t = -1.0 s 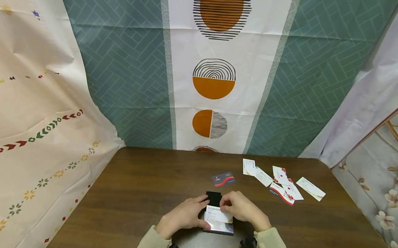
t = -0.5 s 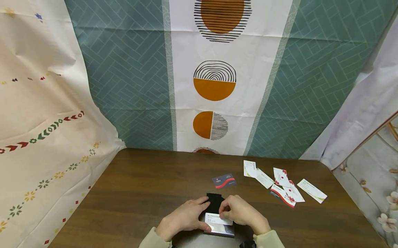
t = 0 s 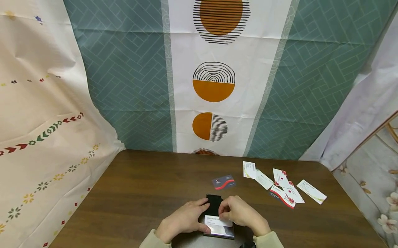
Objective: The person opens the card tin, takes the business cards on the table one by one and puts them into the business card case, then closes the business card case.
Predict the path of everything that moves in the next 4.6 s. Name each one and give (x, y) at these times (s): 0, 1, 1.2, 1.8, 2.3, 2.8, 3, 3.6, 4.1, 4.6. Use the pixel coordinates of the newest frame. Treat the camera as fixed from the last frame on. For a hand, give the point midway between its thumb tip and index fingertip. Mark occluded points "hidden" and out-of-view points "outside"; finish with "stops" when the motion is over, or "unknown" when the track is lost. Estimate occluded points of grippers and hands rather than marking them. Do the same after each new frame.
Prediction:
right hand: (219, 219) (221, 215) (221, 209) (224, 184) (225, 183) (229, 183) (228, 184) (228, 183) (230, 182) (234, 185)

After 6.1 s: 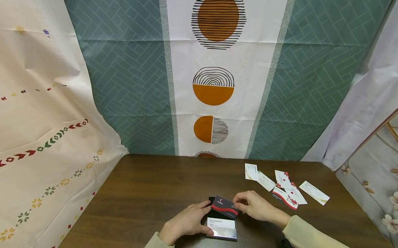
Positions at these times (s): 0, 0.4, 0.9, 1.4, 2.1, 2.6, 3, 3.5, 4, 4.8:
dark gray business card with red wave: (225, 207) (223, 208) (222, 206) (223, 215) (222, 220) (222, 225) stops
right hand: (232, 208) (230, 209) (230, 206) (229, 212) (227, 219) (226, 223) (226, 224) (230, 219) (248, 208) (278, 183)

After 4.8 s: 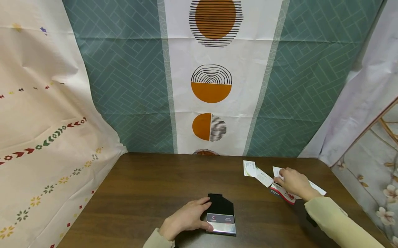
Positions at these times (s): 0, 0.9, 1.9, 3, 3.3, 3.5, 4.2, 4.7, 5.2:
white business card with red flowers: (279, 173) (279, 173) (280, 170) (258, 176) (245, 180) (238, 183) (225, 200) (221, 211) (220, 213)
right hand: (276, 179) (281, 176) (283, 173) (261, 175) (249, 178) (241, 181) (227, 195) (222, 204) (221, 206)

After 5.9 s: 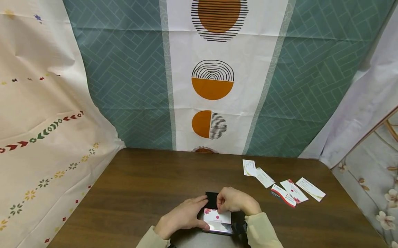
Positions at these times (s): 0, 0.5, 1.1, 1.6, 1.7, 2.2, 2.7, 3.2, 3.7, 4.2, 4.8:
right hand: (218, 212) (217, 214) (218, 214) (217, 214) (217, 212) (235, 191) (254, 178) (264, 182) (268, 183) (274, 181) (275, 176)

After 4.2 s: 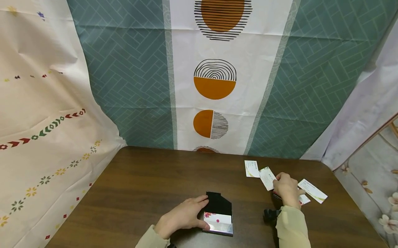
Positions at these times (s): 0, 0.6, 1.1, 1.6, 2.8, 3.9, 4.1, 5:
white business card with leafy corners: (268, 178) (270, 174) (258, 178) (244, 181) (227, 196) (219, 207) (219, 209) (219, 215)
right hand: (275, 182) (276, 177) (262, 176) (248, 177) (232, 192) (223, 202) (223, 204) (221, 210)

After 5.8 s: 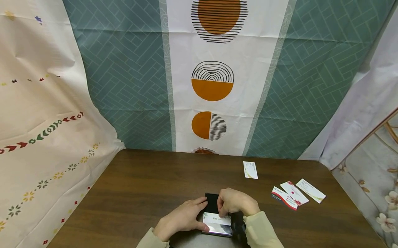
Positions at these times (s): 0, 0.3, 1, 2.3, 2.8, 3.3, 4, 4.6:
right hand: (220, 216) (220, 217) (218, 212) (250, 167) (249, 175) (255, 176) (255, 179) (255, 174)

